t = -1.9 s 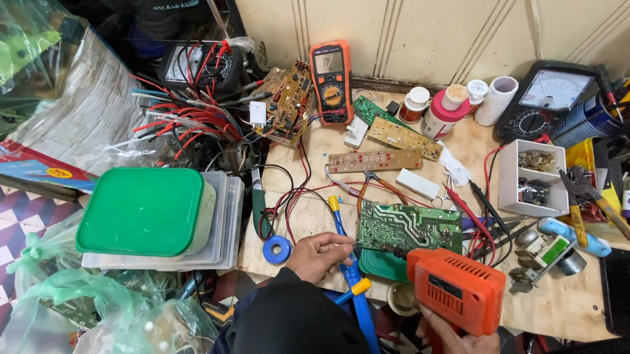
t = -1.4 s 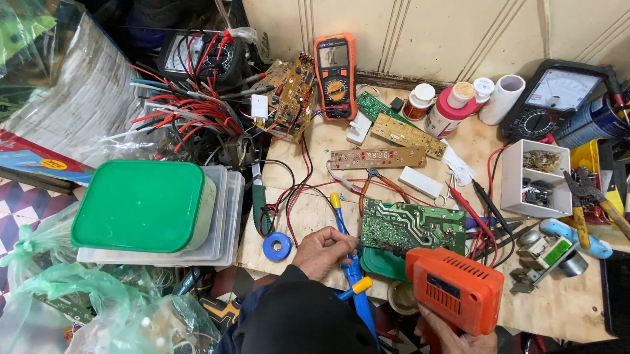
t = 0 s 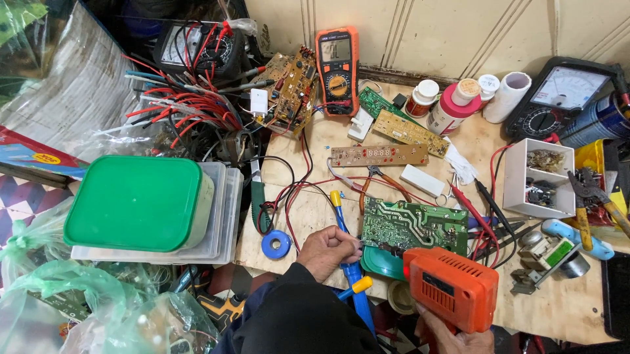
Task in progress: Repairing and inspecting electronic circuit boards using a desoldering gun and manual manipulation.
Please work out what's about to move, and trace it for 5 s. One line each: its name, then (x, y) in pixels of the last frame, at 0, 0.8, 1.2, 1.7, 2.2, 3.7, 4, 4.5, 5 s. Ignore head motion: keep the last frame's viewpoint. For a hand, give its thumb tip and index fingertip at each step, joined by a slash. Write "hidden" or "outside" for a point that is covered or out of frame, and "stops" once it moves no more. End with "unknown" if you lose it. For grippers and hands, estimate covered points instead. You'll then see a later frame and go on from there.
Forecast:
orange soldering gun: (451, 288) (450, 287) (451, 287) (466, 288) (456, 286) (452, 285) (468, 287) (471, 289) outside
left hand: (355, 247)/(356, 243) (356, 249)/(357, 243) (356, 248)/(357, 243) (355, 247)/(354, 243) (353, 246)/(354, 243) (356, 248)/(357, 242) (353, 245)/(352, 242) (336, 246)/(337, 246) (321, 245)/(323, 246)
right hand: (427, 304)/(435, 294) (429, 304)/(438, 290) (430, 305)/(439, 289) (432, 305)/(444, 287) (427, 307)/(433, 295) (429, 303)/(436, 293) (435, 304)/(439, 294) (440, 306)/(438, 300) (615, 227)/(605, 231)

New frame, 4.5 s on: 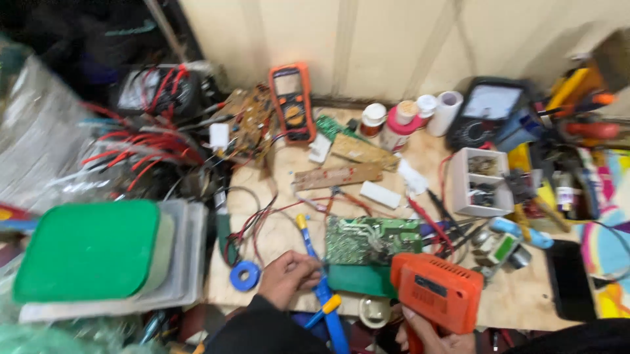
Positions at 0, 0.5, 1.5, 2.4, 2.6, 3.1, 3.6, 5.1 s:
orange soldering gun: (437, 291) (587, 214) (527, 242) (438, 286) (438, 286) (428, 289) (428, 292) (441, 291)
thin solder wire: hidden hidden (330, 260) (334, 242) (335, 242) (339, 248) stops
left hand: (311, 264)/(312, 264) (297, 265)/(300, 266) (323, 255)/(324, 253) (326, 244)/(325, 245) (328, 244)/(327, 246) (334, 251)/(331, 251) (335, 253)/(331, 251) (328, 249)/(325, 247)
right hand: (411, 311)/(409, 306) (546, 220)/(541, 225) (492, 254)/(486, 256) (415, 309)/(411, 302) (414, 308)/(410, 300) (407, 314)/(403, 306) (408, 317)/(404, 309) (418, 316)/(418, 305)

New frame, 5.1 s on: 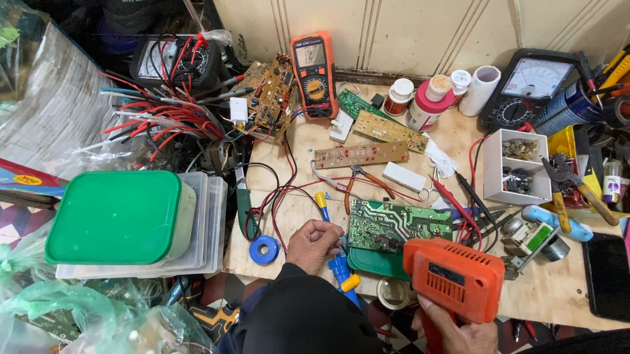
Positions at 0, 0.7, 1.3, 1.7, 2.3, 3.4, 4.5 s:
left hand: (337, 232)/(334, 229) (337, 237)/(334, 235) (318, 221)/(317, 220) (337, 233)/(336, 224) (352, 236)/(348, 235) (341, 236)/(337, 233) (349, 236)/(347, 226)

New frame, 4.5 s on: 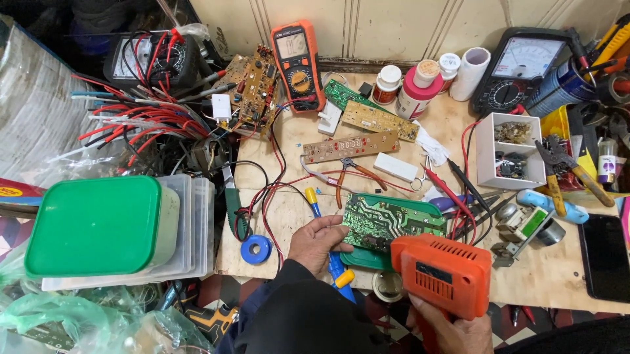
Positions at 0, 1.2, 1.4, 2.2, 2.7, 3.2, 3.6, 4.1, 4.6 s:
orange soldering gun: (441, 274) (431, 281) (431, 280) (432, 279) (432, 279) (435, 276) (448, 273) (455, 270) (446, 272)
left hand: (342, 231)/(340, 220) (344, 231)/(337, 218) (344, 231)/(338, 219) (342, 240)/(337, 220) stops
right hand: (418, 302)/(418, 288) (405, 313)/(426, 287) (406, 312)/(425, 287) (414, 310)/(428, 289) (414, 308)/(425, 290) (415, 308)/(422, 293) (422, 299)/(425, 287) (428, 295)/(428, 283) (423, 300)/(428, 282)

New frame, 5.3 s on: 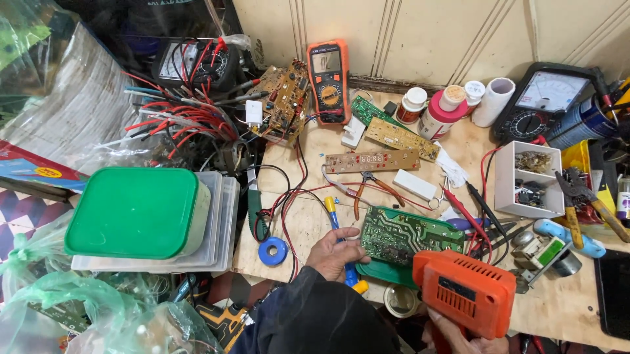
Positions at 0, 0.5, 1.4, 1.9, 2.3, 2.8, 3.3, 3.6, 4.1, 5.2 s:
orange soldering gun: (464, 292) (454, 291) (447, 293) (447, 294) (446, 295) (446, 296) (473, 289) stops

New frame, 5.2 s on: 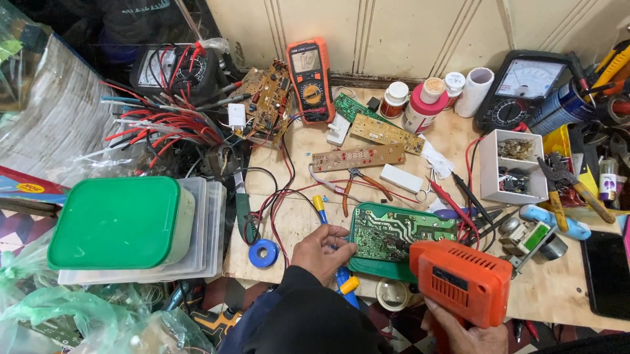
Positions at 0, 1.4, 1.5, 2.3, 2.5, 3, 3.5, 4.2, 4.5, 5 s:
orange soldering gun: (460, 281) (445, 287) (446, 286) (444, 286) (445, 287) (444, 286) (446, 286) (479, 278) (466, 281) (468, 264)
thin solder wire: hidden (353, 245) (353, 245) (355, 245) (355, 245) (356, 246) (356, 246) (339, 241) (354, 243) hidden
left hand: (353, 250)/(347, 237) (348, 248)/(349, 245) (350, 247)/(349, 244) (352, 249)/(350, 247) (352, 250)/(350, 247) (352, 250)/(350, 247) (352, 250)/(350, 246) (334, 234)/(334, 230) (351, 245)/(349, 243) (303, 241)/(302, 240)
right hand: (433, 307)/(439, 292) (424, 316)/(432, 300) (425, 317)/(434, 302) (425, 315)/(434, 303) (425, 315)/(434, 299) (423, 316)/(432, 302) (425, 315)/(433, 301) (448, 298)/(450, 285) (440, 303)/(439, 294) (445, 286)/(436, 285)

